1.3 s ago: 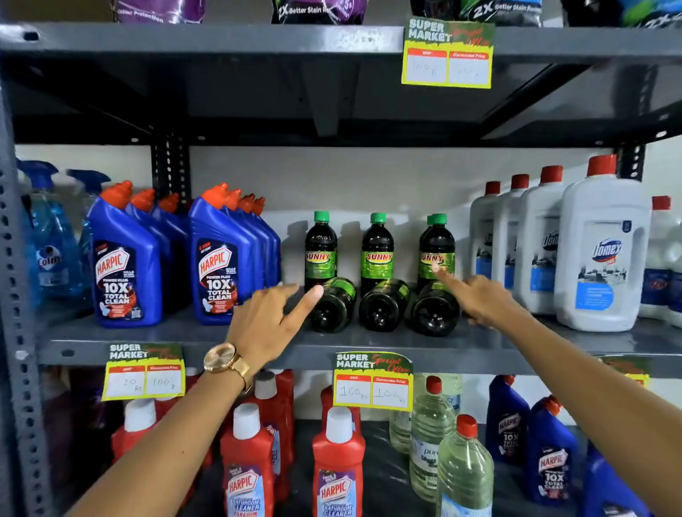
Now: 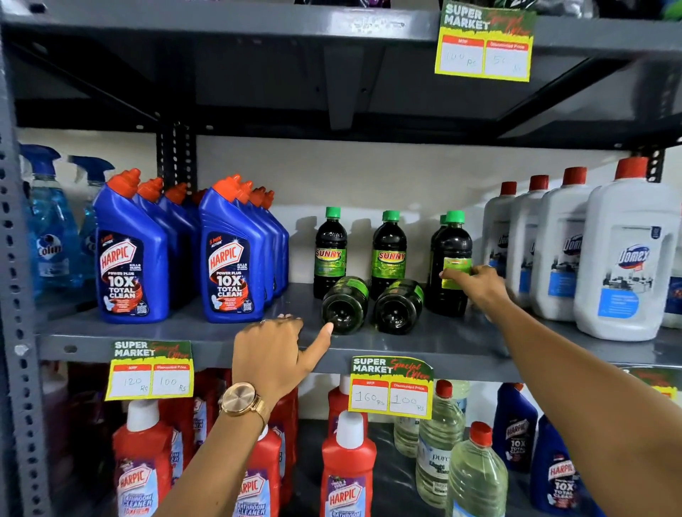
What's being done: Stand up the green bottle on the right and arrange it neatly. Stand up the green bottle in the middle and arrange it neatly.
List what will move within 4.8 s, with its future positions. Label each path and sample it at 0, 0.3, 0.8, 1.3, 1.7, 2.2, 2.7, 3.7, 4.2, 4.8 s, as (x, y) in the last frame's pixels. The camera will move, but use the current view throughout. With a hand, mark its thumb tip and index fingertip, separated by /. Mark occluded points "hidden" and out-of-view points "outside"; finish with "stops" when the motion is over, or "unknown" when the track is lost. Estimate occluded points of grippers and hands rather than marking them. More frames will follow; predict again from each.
dark Sunny bottle with green cap: (399, 306) (399, 306) (399, 306) (399, 306) (396, 308) (414, 292) (395, 264) stops
left hand: (329, 325)/(297, 349) (329, 324)/(298, 344) (330, 323)/(298, 344) (330, 325)/(300, 340) (329, 325)/(296, 349) (328, 325)/(299, 344) (327, 325)/(296, 347) (327, 324)/(296, 345) (328, 325)/(297, 348) (299, 325)/(284, 347)
right hand: (441, 271)/(456, 279) (429, 288)/(458, 282) (435, 288)/(476, 280) (443, 295)/(476, 286) (394, 268)/(412, 305) (410, 271)/(417, 300) (368, 279)/(401, 274) (368, 273)/(403, 282) (377, 278)/(422, 271) (328, 272)/(350, 302)

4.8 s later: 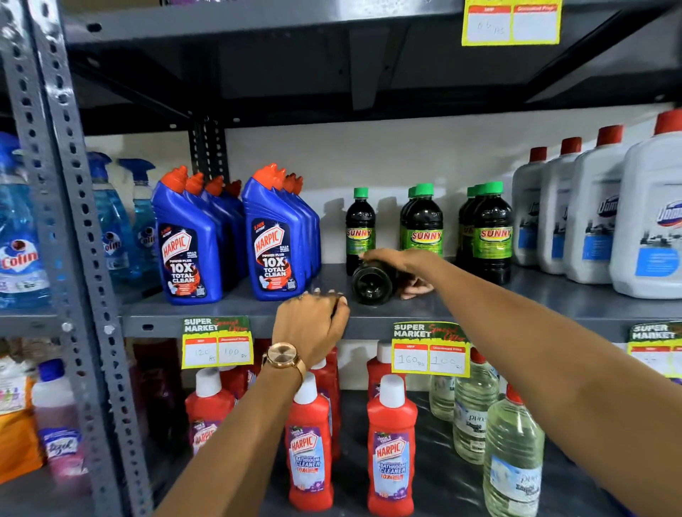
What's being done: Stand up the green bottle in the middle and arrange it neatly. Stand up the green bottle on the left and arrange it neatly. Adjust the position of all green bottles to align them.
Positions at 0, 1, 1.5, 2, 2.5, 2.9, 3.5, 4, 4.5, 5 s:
dark Sunny bottle with green cap: (376, 279) (364, 237) stops
left hand: (342, 297)/(329, 318) (345, 294)/(329, 321) (345, 294)/(331, 319) (342, 294)/(331, 317) (341, 294)/(332, 319) (356, 286)/(336, 295) (380, 282)/(357, 269) (383, 278)/(359, 268) (378, 285)/(340, 262) (440, 286)/(400, 256)
right hand: (362, 249)/(384, 277) (354, 259)/(371, 247) (355, 265)/(373, 254) (347, 273)/(372, 255) (345, 273)/(376, 251) (364, 284)/(384, 282) (412, 267)/(426, 252) (410, 278)/(430, 253) (410, 263)/(438, 245) (465, 265)/(508, 249)

